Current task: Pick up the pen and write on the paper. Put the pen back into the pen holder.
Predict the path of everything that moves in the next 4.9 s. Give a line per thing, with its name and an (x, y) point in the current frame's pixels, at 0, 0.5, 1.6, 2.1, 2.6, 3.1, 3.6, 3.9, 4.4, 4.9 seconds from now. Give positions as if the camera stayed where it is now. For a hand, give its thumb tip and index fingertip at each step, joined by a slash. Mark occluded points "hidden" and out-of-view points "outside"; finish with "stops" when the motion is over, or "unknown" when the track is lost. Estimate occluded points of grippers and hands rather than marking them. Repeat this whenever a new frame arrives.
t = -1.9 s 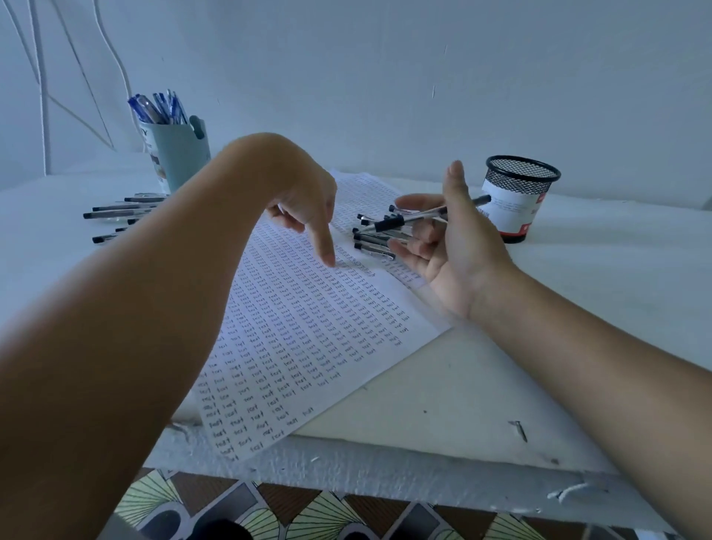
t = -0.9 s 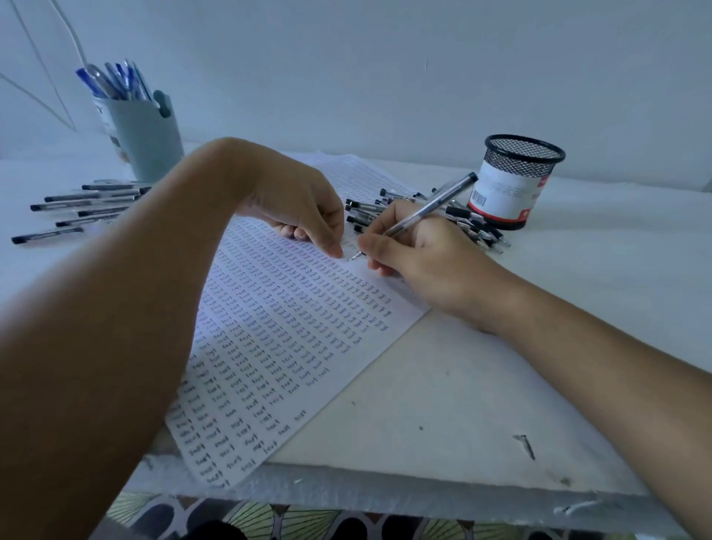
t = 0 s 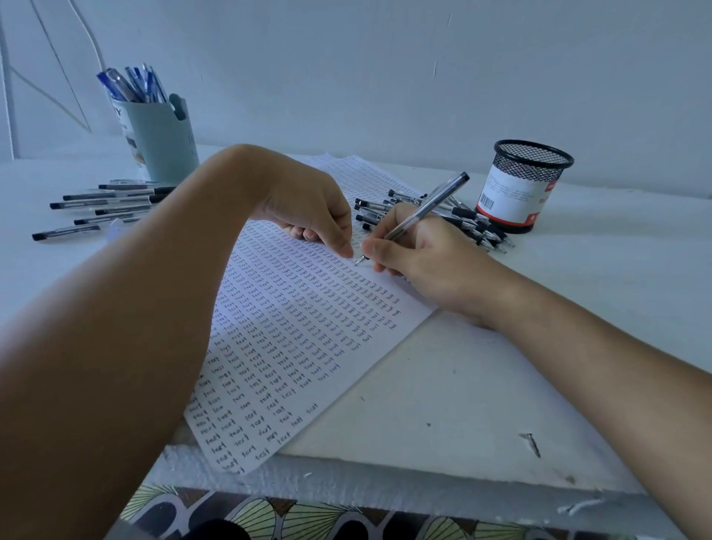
clear pen with black grip: (414, 218) (416, 216) (417, 216) (425, 135) (396, 199) hidden hidden hidden hidden hidden
clear pen with black grip: hidden hidden hidden hidden hidden (245, 202) (202, 233) (210, 234) (307, 208) (408, 180)
left hand: (346, 257)/(332, 252) (345, 257)/(332, 252) (345, 257)/(334, 253) (338, 196)/(333, 200) (339, 212)/(336, 212) (312, 168)/(310, 170) (150, 223)/(154, 209) (157, 212)/(168, 203) (296, 226)/(284, 217) (327, 271)/(305, 231)
right hand: (363, 243)/(371, 251) (365, 239)/(376, 248) (365, 238)/(376, 246) (410, 146)/(403, 149) (386, 195)/(380, 192) (281, 220)/(285, 224) (212, 235)/(190, 221) (201, 236)/(201, 228) (332, 111)/(344, 162) (463, 134)/(372, 168)

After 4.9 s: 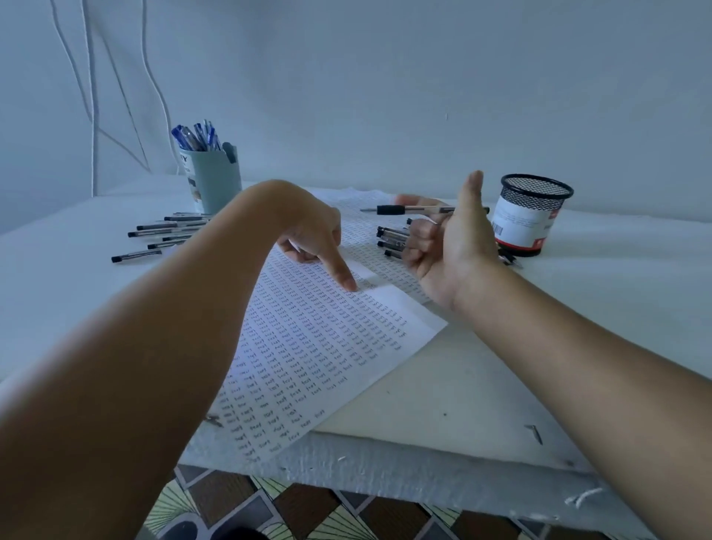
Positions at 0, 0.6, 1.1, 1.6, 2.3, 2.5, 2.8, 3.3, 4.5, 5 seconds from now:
clear pen with black grip: (425, 210) (426, 257) (427, 249) (427, 250) (430, 249) (430, 249) (430, 249) (432, 248) hidden hidden
clear pen with black grip: (150, 253) (150, 253) (150, 253) (150, 253) (150, 253) (150, 253) (150, 253) (150, 253) (150, 253) (183, 238)
left hand: (356, 288)/(334, 254) (366, 268)/(351, 251) (379, 277)/(350, 261) (383, 277)/(352, 264) (378, 278)/(351, 261) (379, 278)/(353, 262) (378, 277)/(353, 261) (381, 278)/(352, 262) (340, 228)/(333, 222) (189, 241)/(194, 235)
right hand: (471, 173)/(394, 201) (380, 273)/(384, 273) (385, 261)/(392, 273) (384, 265)/(393, 277) (387, 262)/(396, 278) (387, 263)/(396, 279) (388, 261)/(396, 277) (391, 261)/(399, 276) (364, 245)/(362, 219) (210, 260)/(209, 240)

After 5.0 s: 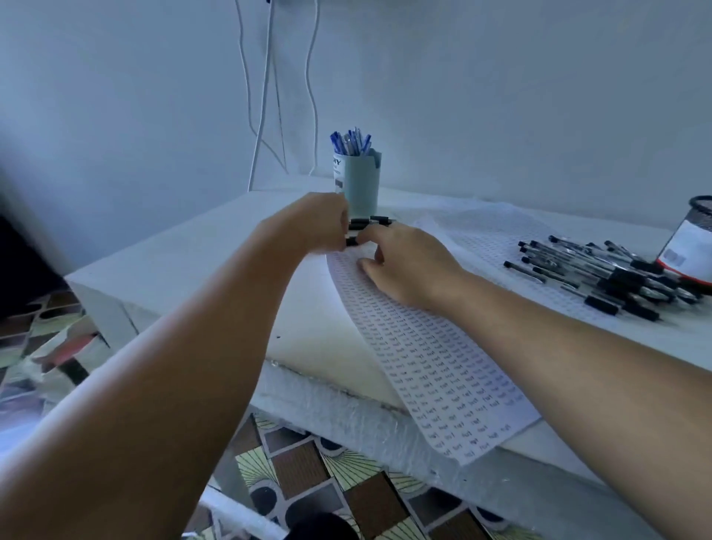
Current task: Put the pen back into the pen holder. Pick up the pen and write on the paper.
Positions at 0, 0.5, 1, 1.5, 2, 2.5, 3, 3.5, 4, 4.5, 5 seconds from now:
clear pen with black grip: (347, 236) (383, 224) (621, 169) (670, 247) outside (678, 266) (635, 270) (639, 275) (630, 276) stops
left hand: (338, 238)/(340, 232) (403, 204)/(408, 203) (498, 268)/(482, 259) (508, 304)/(493, 285) (505, 291)/(489, 271) (520, 298)/(496, 280) (521, 297)/(498, 280) (526, 293)/(495, 279) (534, 300)/(494, 280) (529, 299)/(492, 279) (527, 299)/(493, 278)
right hand: (360, 257)/(356, 239) (393, 240)/(388, 210) (583, 170)/(582, 226) (611, 200)/(584, 218) (621, 237)/(589, 276) (681, 201)/(621, 244) (610, 225)/(543, 264) (556, 275)/(554, 289) (545, 281)/(555, 299) stops

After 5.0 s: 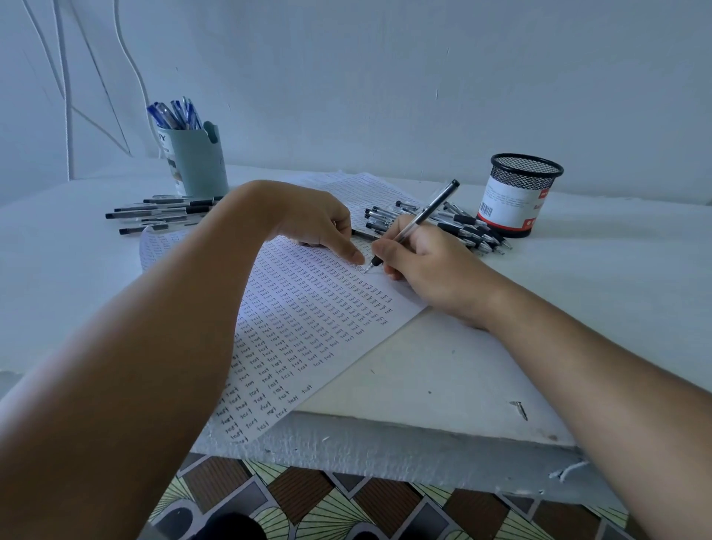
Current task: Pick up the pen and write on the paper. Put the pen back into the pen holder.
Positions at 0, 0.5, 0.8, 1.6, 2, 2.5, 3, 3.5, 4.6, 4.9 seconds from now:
clear pen with black grip: (413, 225) (414, 224) (415, 224) (419, 187) (409, 209) (398, 229) (387, 249) (387, 249) hidden hidden
clear pen with black grip: hidden hidden hidden hidden hidden hidden (191, 222) (193, 214) (350, 196) (407, 189)
white paper sheet with rows of handwriting: (280, 295) (280, 295) (280, 295) (280, 295) (280, 295) (280, 295) (280, 295) (280, 295) (280, 295) (265, 283)
left hand: (364, 262)/(338, 247) (365, 262)/(339, 247) (365, 262)/(338, 248) (363, 261)/(337, 249) (362, 262)/(338, 248) (224, 207)/(229, 205) (168, 219)/(181, 216) (166, 202)/(169, 212) (354, 270)/(339, 240) (324, 295)/(326, 230)
right hand: (371, 241)/(379, 257) (373, 240)/(382, 257) (374, 238)/(383, 257) (408, 190)/(412, 192) (396, 215)/(399, 224) (266, 221)/(266, 214) (209, 243)/(219, 226) (216, 240)/(219, 205) (368, 128)/(399, 186) (398, 145)/(359, 171)

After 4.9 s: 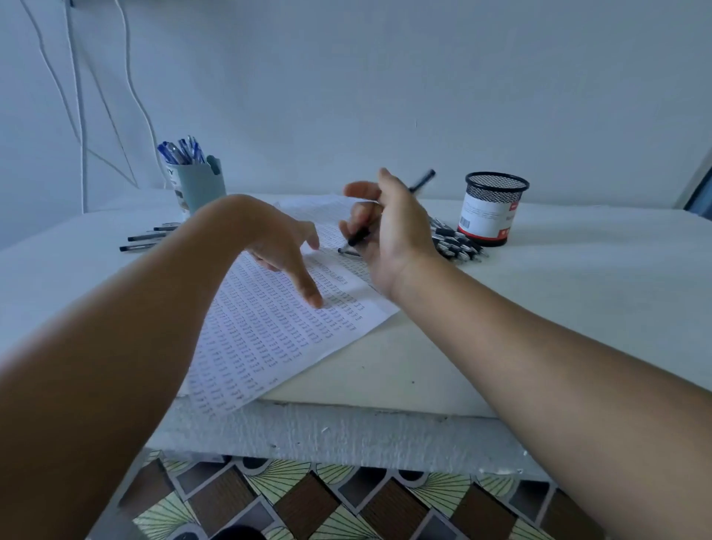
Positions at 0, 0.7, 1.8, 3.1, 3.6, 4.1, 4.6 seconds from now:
clear pen with black grip: (388, 209) (389, 245) (389, 244) (388, 245) (389, 245) (399, 237) (365, 221)
left hand: (320, 305)/(320, 248) (340, 275)/(315, 254) (345, 278)/(305, 260) (345, 275)/(308, 267) (345, 276)/(307, 267) (346, 273)/(306, 269) (341, 272)/(309, 261)
right hand: (378, 172)/(346, 196) (343, 261)/(342, 253) (350, 259)/(358, 269) (349, 261)/(357, 273) (351, 259)/(359, 273) (358, 247)/(366, 261) (365, 215)/(353, 211)

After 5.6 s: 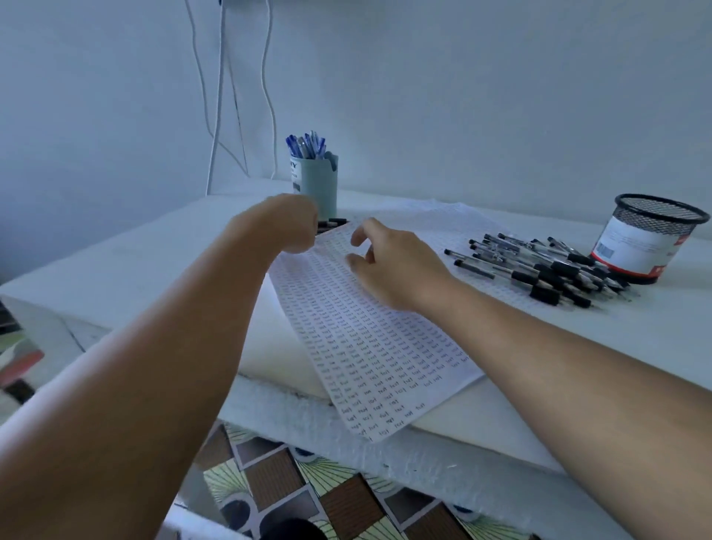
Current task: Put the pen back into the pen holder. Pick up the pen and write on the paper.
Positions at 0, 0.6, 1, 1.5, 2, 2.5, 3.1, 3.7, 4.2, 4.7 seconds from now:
clear pen with black grip: hidden hidden (353, 201) (444, 183) (452, 216) (487, 240) (499, 255) stops
white paper sheet with rows of handwriting: (358, 306) (361, 299) (380, 331) (380, 339) (360, 311) (353, 293) (351, 295) stops
left hand: (302, 234)/(306, 235) (283, 218)/(303, 215) (354, 188)/(365, 178) (375, 311)/(358, 243) (382, 284)/(367, 222) (405, 293)/(385, 245) (438, 283)/(408, 277) (440, 283)/(416, 276) stops
right hand: (349, 251)/(354, 241) (342, 260)/(349, 230) (351, 238)/(363, 189) (435, 180)/(421, 192) (453, 142)/(459, 201) (486, 216)/(446, 236) (458, 258)/(456, 277) (450, 271)/(453, 281) stops

